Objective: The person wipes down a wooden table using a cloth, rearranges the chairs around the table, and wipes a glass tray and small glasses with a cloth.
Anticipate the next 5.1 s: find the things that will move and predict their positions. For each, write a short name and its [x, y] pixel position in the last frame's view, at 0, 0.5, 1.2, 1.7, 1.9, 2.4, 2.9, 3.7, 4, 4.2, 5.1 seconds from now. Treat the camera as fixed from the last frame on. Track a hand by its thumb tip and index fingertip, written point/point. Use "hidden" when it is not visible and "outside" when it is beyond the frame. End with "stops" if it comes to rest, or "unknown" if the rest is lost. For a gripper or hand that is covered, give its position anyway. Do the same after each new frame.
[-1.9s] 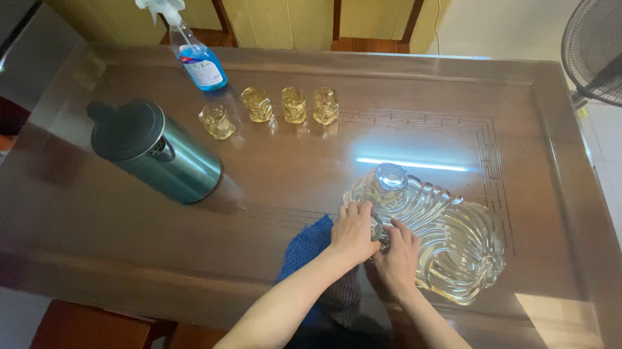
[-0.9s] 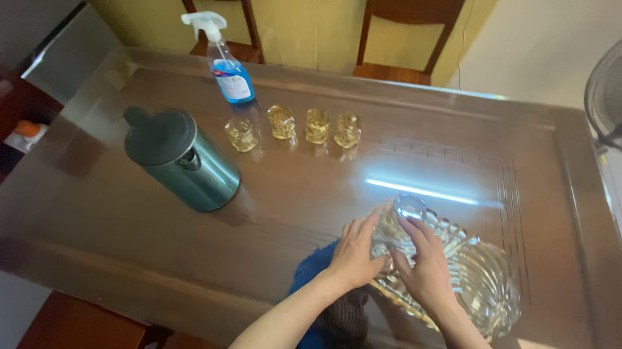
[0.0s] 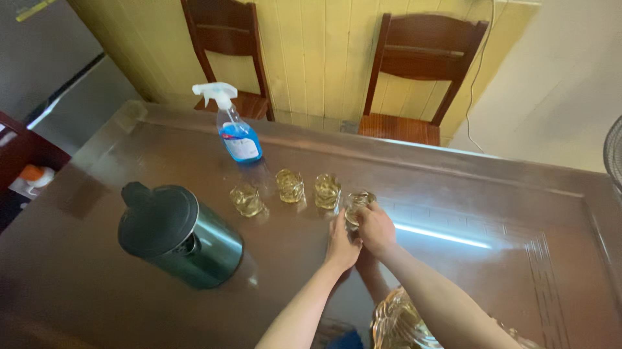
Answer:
small amber faceted glass: [358, 208] [325, 307] outside outside outside outside outside outside outside outside outside
left hand: [359, 242]/[340, 211] [349, 328]/[321, 277] [302, 345]/[320, 327] outside/[332, 338] outside/[328, 335] outside/[323, 336] outside/[325, 341] outside/[335, 335] outside outside/[341, 347] outside/[329, 334]
right hand: [361, 220]/[357, 216] [342, 313]/[343, 306] outside outside outside outside outside outside outside outside outside

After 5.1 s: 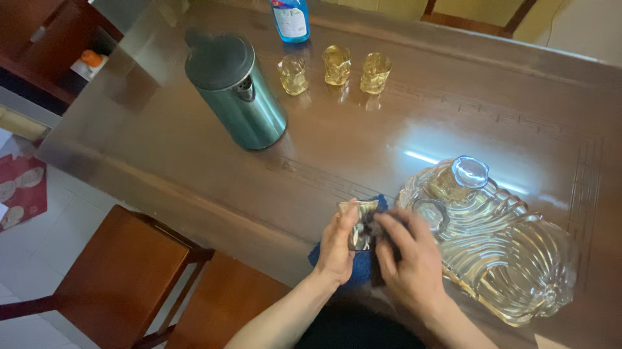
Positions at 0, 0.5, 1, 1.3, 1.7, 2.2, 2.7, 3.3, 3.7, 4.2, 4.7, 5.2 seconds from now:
small amber faceted glass: [359, 224] [364, 222] [368, 221] [367, 221] [368, 217] [366, 212] [364, 214] [363, 221] [366, 221] [365, 220] [362, 216] [365, 208]
left hand: [352, 210]/[361, 198] [359, 214]/[372, 213] [355, 213]/[365, 208] [348, 209]/[362, 208] [359, 213]/[373, 208] [348, 206]/[369, 204] [345, 205]/[367, 204] [345, 210]/[366, 211] [354, 217]/[371, 213] [356, 214]/[364, 205] stops
right hand: [381, 238]/[381, 216] [387, 232]/[390, 212] [381, 244]/[380, 221] [376, 252]/[372, 230] [387, 240]/[389, 220] [385, 240]/[385, 219] [381, 238]/[383, 216] [382, 237]/[386, 217] [390, 230]/[394, 210] [383, 229]/[387, 209] [389, 232]/[392, 211] [382, 231]/[385, 211]

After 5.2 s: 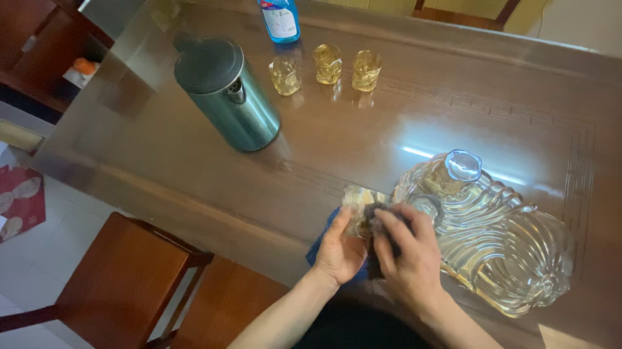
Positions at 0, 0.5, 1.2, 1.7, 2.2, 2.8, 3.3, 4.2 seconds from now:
small amber faceted glass: [362, 209] [360, 217] [353, 215] [363, 222] [365, 221] [363, 217] [361, 216] [463, 239]
dark gray-brown cloth: [378, 236] [379, 230] [370, 250] [380, 243] [386, 232] [388, 235] [383, 241] [384, 228]
left hand: [339, 207]/[364, 204] [354, 217]/[364, 205] [333, 209]/[362, 204] [334, 213]/[367, 212] [358, 222]/[368, 212] [343, 212]/[368, 209] [337, 211]/[365, 205] [449, 234]/[443, 217]
right hand: [379, 232]/[382, 213] [378, 230]/[381, 208] [372, 251]/[373, 230] [379, 241]/[382, 220] [384, 228]/[388, 208] [387, 230]/[391, 211] [385, 236]/[388, 216] [451, 269]/[478, 224]

